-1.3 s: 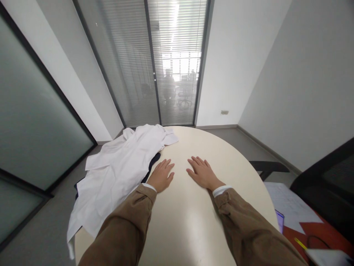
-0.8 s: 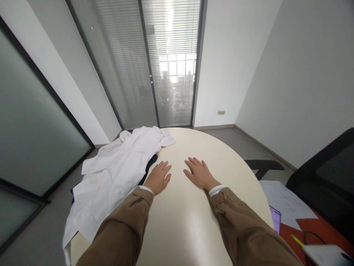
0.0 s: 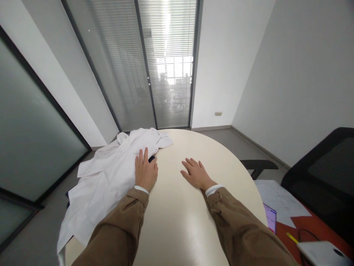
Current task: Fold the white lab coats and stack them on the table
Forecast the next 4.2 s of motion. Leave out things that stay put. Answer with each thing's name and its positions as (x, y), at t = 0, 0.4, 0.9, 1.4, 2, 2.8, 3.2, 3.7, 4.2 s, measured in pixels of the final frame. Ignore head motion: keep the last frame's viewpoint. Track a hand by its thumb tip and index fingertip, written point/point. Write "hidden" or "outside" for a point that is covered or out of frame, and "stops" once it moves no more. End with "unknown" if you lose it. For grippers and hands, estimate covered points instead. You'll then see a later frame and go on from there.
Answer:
white lab coat: (113, 176) (114, 176) (138, 179) (141, 177) (142, 177) (141, 181) (169, 171) (173, 189) (174, 193)
left hand: (156, 165)/(158, 159) (154, 163)/(153, 152) (183, 180)/(190, 165) (181, 180)/(173, 158) (177, 176)/(172, 158) (168, 159)/(174, 156) unknown
right hand: (182, 172)/(182, 162) (183, 172)/(183, 163) (184, 173)/(185, 156) (186, 176)/(176, 170) (195, 167)/(190, 160) (191, 168)/(195, 162) (219, 150)/(217, 148) (196, 166)/(194, 157) (195, 170)/(190, 163)

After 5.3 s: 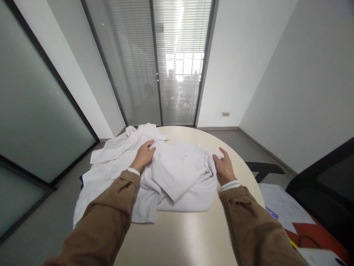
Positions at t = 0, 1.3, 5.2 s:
white lab coat: (177, 179) (178, 163) (195, 191)
left hand: (156, 149)/(154, 141) (182, 170)/(179, 173) (196, 220)/(201, 194)
right hand: (213, 154)/(218, 148) (215, 155)/(216, 149) (212, 162)/(216, 153)

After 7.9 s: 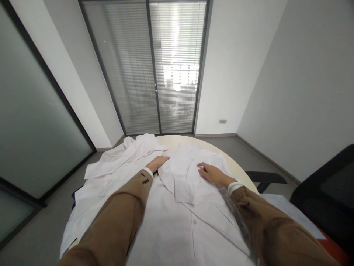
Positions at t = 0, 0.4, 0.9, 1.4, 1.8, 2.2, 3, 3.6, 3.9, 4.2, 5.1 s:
white lab coat: (188, 207) (189, 207) (186, 208) (187, 206) (187, 208) (187, 209) (187, 218) (189, 220) (189, 220) (189, 219) (188, 212)
left hand: (172, 157)/(170, 158) (171, 155)/(170, 156) (161, 153)/(157, 148) unknown
right hand: (200, 169)/(198, 166) (199, 171)/(197, 166) (198, 173)/(197, 163) (199, 174)/(191, 163) (193, 186)/(192, 167) (195, 185)/(189, 169) (187, 185)/(188, 167) (215, 203)/(224, 197) (227, 213)/(238, 213) (238, 214)/(243, 215) (206, 171)/(209, 172)

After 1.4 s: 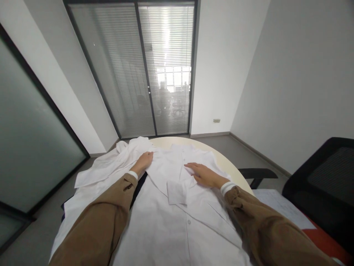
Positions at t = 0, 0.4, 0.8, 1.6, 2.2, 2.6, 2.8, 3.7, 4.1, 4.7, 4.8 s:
white lab coat: (181, 209) (182, 211) (182, 211) (181, 221) (184, 223) (183, 223) (183, 222) (183, 214) (179, 206) (172, 199) (172, 198)
right hand: (192, 176)/(185, 165) (186, 188)/(186, 168) (188, 186)/(183, 171) (180, 188)/(181, 169) (208, 203)/(217, 197) (220, 212)/(230, 212) (230, 213)/(236, 213) (199, 172)/(202, 172) (165, 153)/(166, 153) (156, 150)/(157, 152) (157, 149)/(158, 150)

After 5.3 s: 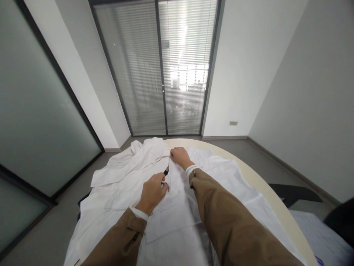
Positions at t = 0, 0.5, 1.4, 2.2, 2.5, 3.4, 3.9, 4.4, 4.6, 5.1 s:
white lab coat: (191, 216) (192, 216) (194, 216) (194, 216) (194, 216) (193, 215) (191, 215) (198, 221) (199, 223) (204, 221)
left hand: (163, 183)/(164, 181) (157, 182)/(159, 179) (160, 184)/(161, 181) (164, 186)/(165, 185) (164, 186)/(165, 185) (156, 183)/(157, 180) (156, 182)/(158, 176) (162, 181)/(165, 177) (164, 179)/(166, 174) (184, 195)/(186, 183)
right hand: (173, 154)/(172, 155) (169, 149)/(171, 148) (179, 157)/(178, 159) (181, 154)/(183, 156) (180, 154)/(179, 154) (175, 158)/(175, 151) (170, 153)/(170, 146) (201, 170)/(203, 160) (218, 177)/(221, 168) (231, 191)/(229, 177)

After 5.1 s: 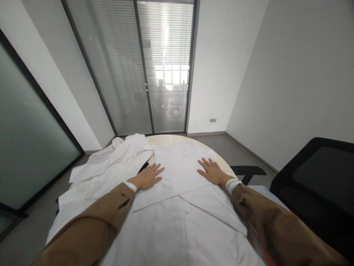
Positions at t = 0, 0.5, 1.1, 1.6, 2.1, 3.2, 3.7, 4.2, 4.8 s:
left hand: (160, 177)/(163, 169) (160, 179)/(161, 169) (176, 164)/(176, 157) (176, 154)/(173, 151) (172, 146)/(169, 147) (171, 146)/(173, 149) (177, 154)/(179, 148) (176, 158)/(177, 153) (155, 164)/(149, 164)
right hand: (198, 170)/(199, 161) (203, 169)/(203, 161) (199, 159)/(199, 151) (189, 155)/(194, 142) unknown

